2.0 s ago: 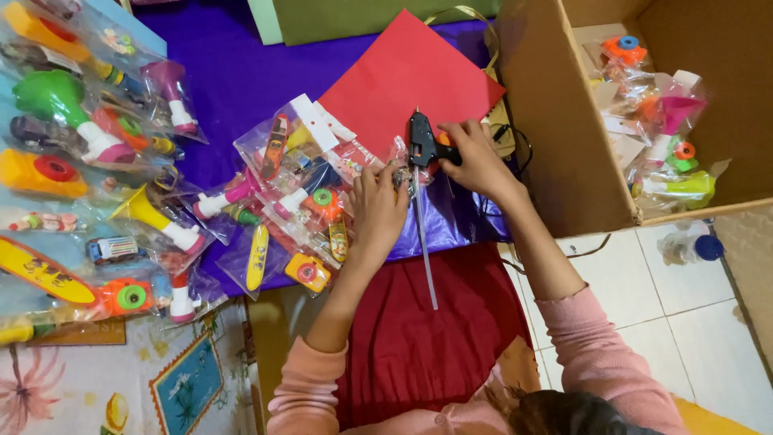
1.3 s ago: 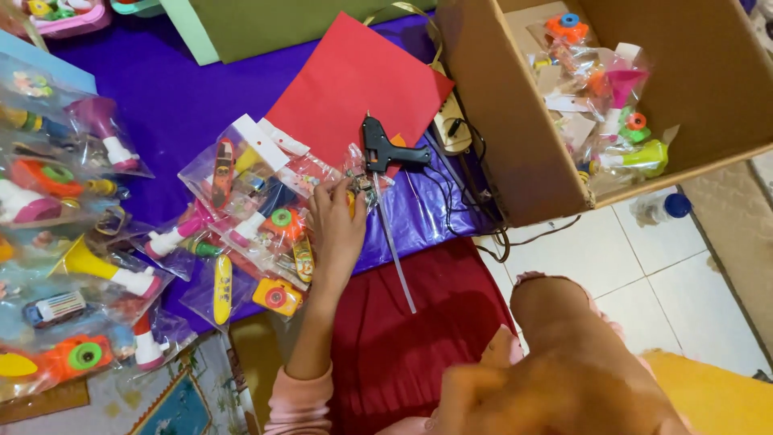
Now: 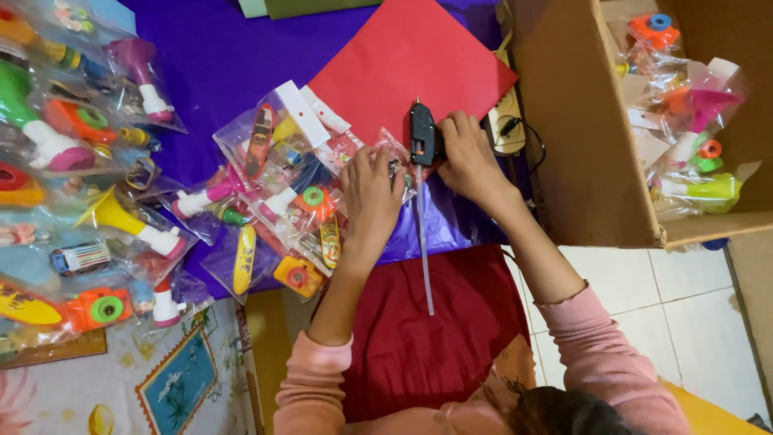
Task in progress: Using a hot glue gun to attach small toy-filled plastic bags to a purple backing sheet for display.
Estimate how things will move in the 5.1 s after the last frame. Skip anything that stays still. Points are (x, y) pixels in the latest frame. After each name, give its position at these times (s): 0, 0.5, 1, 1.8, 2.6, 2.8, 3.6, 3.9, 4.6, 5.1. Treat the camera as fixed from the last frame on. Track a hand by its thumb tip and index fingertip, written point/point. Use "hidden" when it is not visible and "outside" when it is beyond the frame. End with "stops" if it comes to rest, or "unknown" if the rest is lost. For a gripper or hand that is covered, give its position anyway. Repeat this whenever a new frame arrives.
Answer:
black hot glue gun with glue stick: (424, 135) (443, 120) (440, 123) (433, 126) (433, 121) stops
right hand: (449, 164)/(439, 129) (445, 159)/(443, 121) (440, 143)/(438, 139) (421, 146)/(441, 167) (420, 140)/(438, 164) (416, 139)/(436, 161) (414, 140)/(431, 160) (418, 140)/(427, 158) stops

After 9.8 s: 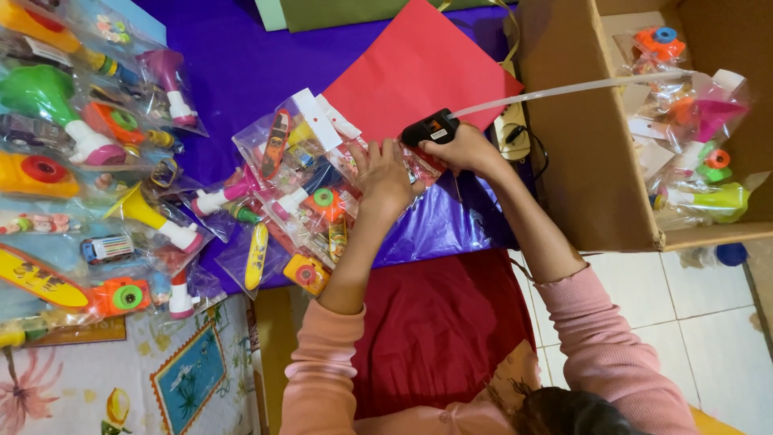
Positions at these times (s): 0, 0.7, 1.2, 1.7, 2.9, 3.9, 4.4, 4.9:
left hand: (419, 182)/(392, 145) (420, 183)/(391, 141) (421, 179)/(396, 140) (420, 175)/(395, 139) (508, 99)/(496, 101) (500, 96)/(492, 108) (418, 157)/(399, 142) (418, 168)/(397, 153)
right hand: (429, 148)/(441, 160) (427, 149)/(437, 158) (427, 149)/(437, 161) (428, 148)/(434, 158) (485, 204)/(497, 216) (418, 153)/(434, 166) (417, 142)/(432, 162) (471, 92)/(444, 125)

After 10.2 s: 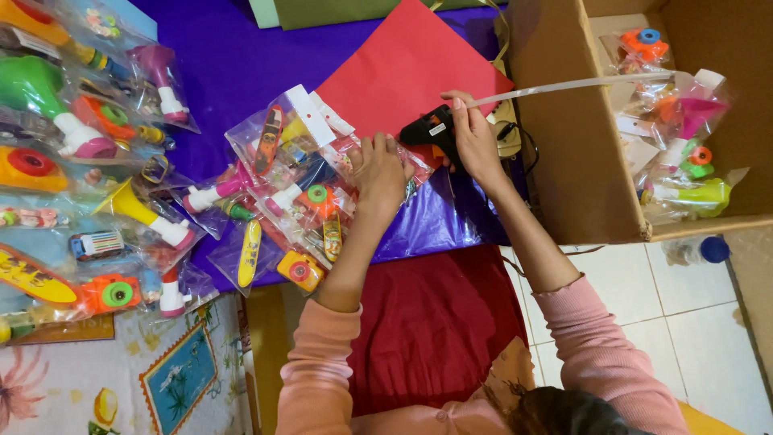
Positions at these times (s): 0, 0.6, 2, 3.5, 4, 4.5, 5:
left hand: (409, 161)/(390, 139) (409, 162)/(392, 141) (410, 162)/(397, 144) stops
right hand: (457, 99)/(440, 98) (460, 100)/(443, 100) (461, 106)/(445, 103) (467, 105)/(450, 105) stops

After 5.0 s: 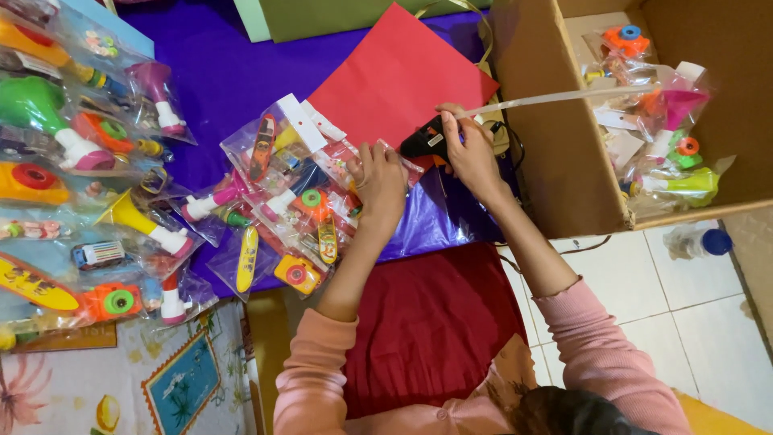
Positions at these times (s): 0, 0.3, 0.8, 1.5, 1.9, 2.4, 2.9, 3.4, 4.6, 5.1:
left hand: (396, 160)/(392, 154) (398, 162)/(388, 152) (402, 167)/(392, 154) (403, 165)/(393, 152) (411, 174)/(396, 153) (409, 177)/(396, 156) (402, 172)/(395, 153) (411, 178)/(399, 155) stops

